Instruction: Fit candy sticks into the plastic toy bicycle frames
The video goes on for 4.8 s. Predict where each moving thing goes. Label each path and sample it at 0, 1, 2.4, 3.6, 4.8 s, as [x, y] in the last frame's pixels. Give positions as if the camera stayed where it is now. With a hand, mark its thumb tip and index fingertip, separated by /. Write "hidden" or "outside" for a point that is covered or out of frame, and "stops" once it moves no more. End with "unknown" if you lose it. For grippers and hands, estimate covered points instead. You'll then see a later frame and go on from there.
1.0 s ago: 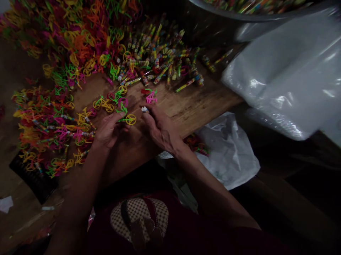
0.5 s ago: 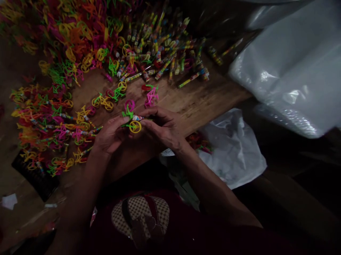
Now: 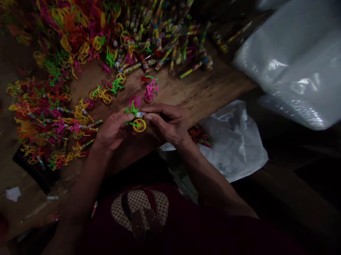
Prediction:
yellow toy bicycle: [101, 94] [101, 94] [110, 98] [129, 119] hidden
left hand: [136, 115]/[137, 116] [63, 122]/[57, 112] [112, 101]/[110, 104] [131, 124]/[131, 124] [119, 104]/[121, 106]
right hand: [144, 115]/[137, 115] [136, 112]/[134, 117] [127, 85]/[123, 81] [139, 126]/[135, 126] [150, 85]/[151, 88]

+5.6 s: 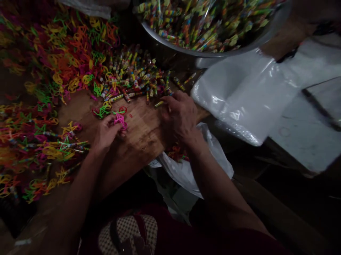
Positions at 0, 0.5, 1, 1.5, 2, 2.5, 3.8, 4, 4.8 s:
pink toy bicycle: [120, 120] [107, 133] [115, 138] [120, 148] [120, 153] hidden hidden hidden hidden
yellow-green candy stick: [162, 102] [124, 123] [126, 132] [129, 140] [131, 146] [82, 149] hidden hidden hidden
green toy bicycle with yellow and magenta wheels: [103, 110] [103, 110] [103, 110] [103, 110] [103, 110] [103, 110] [110, 131] [112, 129] [122, 141]
yellow wrapped candy stick: hidden hidden hidden hidden hidden hidden [121, 131] [125, 129] [130, 139]
left hand: [125, 125]/[124, 120] [109, 126]/[111, 128] [117, 133]/[120, 132] [122, 141]/[125, 141] [123, 147]/[126, 148] [74, 148]/[70, 146] [116, 131]/[117, 132] [118, 131]/[117, 133] [125, 143]/[123, 145]
right hand: [159, 105]/[155, 106] [124, 124]/[126, 123] [128, 135]/[123, 130] [131, 144]/[125, 141] [131, 152]/[124, 149] [126, 124]/[122, 126] [121, 132]/[119, 130] [126, 130]/[123, 129] [130, 140]/[126, 142]

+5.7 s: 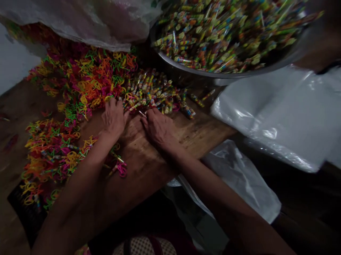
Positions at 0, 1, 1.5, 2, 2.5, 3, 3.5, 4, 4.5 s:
bunch of candy sticks: hidden [137, 131] [132, 132] [157, 125] [154, 130] [148, 130] [153, 137] [162, 129] [217, 152]
tangled green and yellow toy bicycle frames: hidden hidden [116, 109] [120, 113] [124, 119] [132, 130] [139, 135] [144, 135] [195, 161]
left hand: [126, 113]/[123, 108] [133, 137]/[135, 128] [101, 115]/[103, 114] unknown
right hand: [143, 119]/[145, 119] [143, 139]/[138, 125] [140, 135]/[133, 130] [148, 133]/[149, 134] [146, 136]/[148, 138] [137, 131]/[145, 139] [143, 137]/[149, 139] [149, 135]/[158, 139] [200, 161]/[212, 166]

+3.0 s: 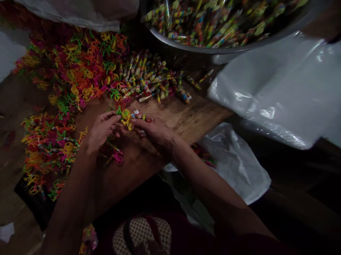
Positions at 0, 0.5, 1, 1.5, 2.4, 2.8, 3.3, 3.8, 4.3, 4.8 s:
bunch of candy sticks: [140, 116] [145, 123] [154, 115] [208, 134] [169, 124] [295, 123] [189, 108] [140, 100] [142, 105] [143, 117]
tangled green and yellow toy bicycle frames: [125, 118] [131, 122] [136, 122] [187, 144] hidden hidden hidden hidden hidden hidden
small green toy frame: hidden [108, 113] [108, 113] [108, 113] [111, 111] [178, 132] hidden hidden hidden hidden
left hand: [125, 117]/[122, 117] [128, 126]/[125, 127] [130, 122]/[130, 123] [173, 143]/[175, 150] [108, 117]/[110, 112] [176, 134]/[178, 135] [142, 108]/[144, 108] [114, 96]/[118, 92] [83, 87]/[79, 83] [57, 94]/[59, 95]
right hand: [129, 119]/[138, 127] [134, 123]/[141, 126] [141, 122]/[150, 125] [191, 144]/[204, 148] [160, 130]/[161, 131] [258, 123]/[249, 121] [182, 112]/[179, 114] [146, 99]/[143, 100] [149, 108]/[145, 108] [138, 120]/[135, 120]

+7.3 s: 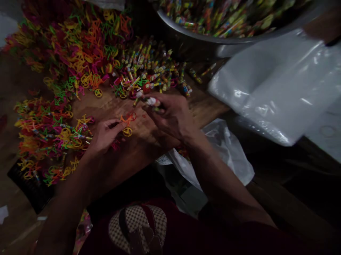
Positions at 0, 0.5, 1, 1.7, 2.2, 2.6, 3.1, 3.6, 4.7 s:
bunch of candy sticks: [153, 103] [151, 126] [150, 138] [152, 133] [149, 126] [148, 127] [147, 118] [150, 110] [167, 109]
orange toy bicycle with yellow wheel: [127, 124] [126, 124] [127, 128] [104, 134] [104, 131] [104, 131] hidden hidden hidden
shiny wrapped candy stick: hidden [135, 126] [132, 128] [109, 138] [111, 133] [111, 133] hidden hidden hidden
tangled yellow, green and pink toy bicycle frames: hidden hidden hidden hidden hidden [65, 91] [108, 104] [133, 120] [136, 111]
left hand: [130, 123]/[126, 126] [126, 125]/[126, 128] [127, 130]/[128, 131] [105, 140]/[103, 141] [79, 92]/[73, 94] [66, 94]/[63, 97] [115, 113]/[109, 110] [132, 124]/[131, 119] [129, 118]/[127, 108]
right hand: [142, 110]/[137, 109] [134, 132]/[135, 129] [140, 138]/[133, 131] [138, 134]/[134, 132] [136, 126]/[135, 125] [137, 127]/[136, 126] [132, 118]/[130, 116] [135, 114]/[140, 121] [150, 112]/[149, 113]

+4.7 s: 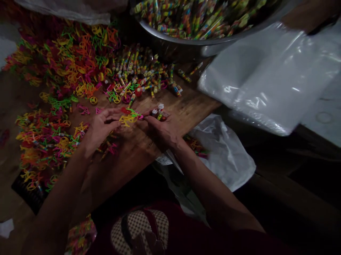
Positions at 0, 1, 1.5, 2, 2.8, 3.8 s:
bunch of candy sticks: [158, 112] [156, 124] [150, 118] [160, 117] [164, 118] [161, 118]
tangled yellow, green and pink toy bicycle frames: [129, 117] [130, 121] [135, 127] [141, 126] stops
left hand: [123, 123]/[121, 114] [133, 125]/[131, 122] [136, 134]/[135, 130] [141, 135]/[141, 129] [140, 138]/[140, 135] [147, 133]/[144, 130]
right hand: [143, 116]/[143, 117] [144, 125]/[140, 124] [139, 128]/[134, 123] [145, 126]/[145, 126] [145, 127]/[148, 126] [145, 125]/[146, 124]

